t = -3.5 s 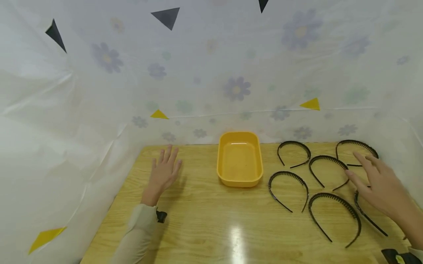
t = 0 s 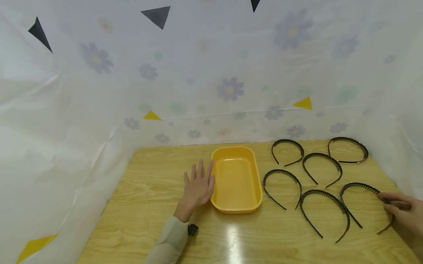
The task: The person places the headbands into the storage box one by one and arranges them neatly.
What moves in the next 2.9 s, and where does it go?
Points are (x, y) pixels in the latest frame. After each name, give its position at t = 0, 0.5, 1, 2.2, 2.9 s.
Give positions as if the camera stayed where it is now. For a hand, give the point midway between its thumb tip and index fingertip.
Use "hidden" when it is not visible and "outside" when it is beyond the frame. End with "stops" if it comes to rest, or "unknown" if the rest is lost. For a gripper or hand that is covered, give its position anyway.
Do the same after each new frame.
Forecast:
black toothed headband: hidden (364, 200) (362, 194) (320, 173) (305, 163)

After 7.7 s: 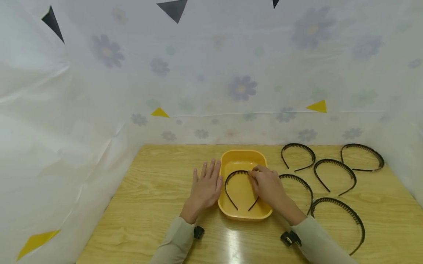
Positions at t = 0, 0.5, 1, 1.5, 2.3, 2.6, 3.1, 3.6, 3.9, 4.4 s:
right hand: (250, 175) (257, 176) (274, 177) (298, 167) (334, 160) (347, 161) (355, 165) (353, 173) (352, 177) (352, 181)

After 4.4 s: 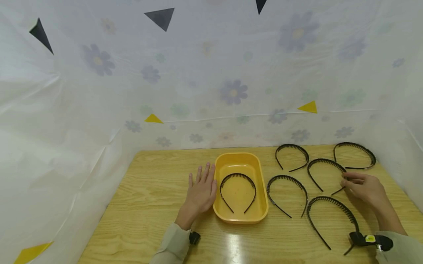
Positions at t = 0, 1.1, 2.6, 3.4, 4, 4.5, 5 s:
black toothed headband: (328, 175) (327, 169) (313, 162) (294, 165) (279, 170) (270, 172) (260, 176)
right hand: (345, 179) (343, 171) (333, 163) (315, 165) (298, 169) (289, 172) (279, 176)

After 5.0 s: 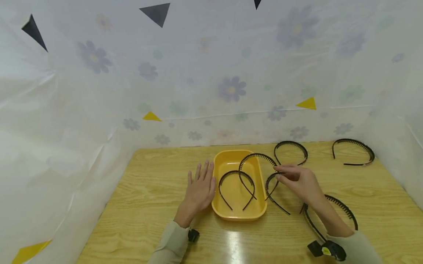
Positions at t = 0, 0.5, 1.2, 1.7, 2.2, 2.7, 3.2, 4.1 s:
black toothed headband: (258, 174) (248, 178) (236, 180) (236, 182) stops
right hand: (277, 174) (266, 176) (253, 176) (250, 177) (249, 178) (248, 179) (252, 185) (250, 181)

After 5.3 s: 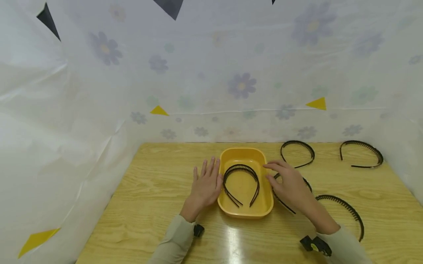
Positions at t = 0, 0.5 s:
right hand: (266, 171) (289, 170)

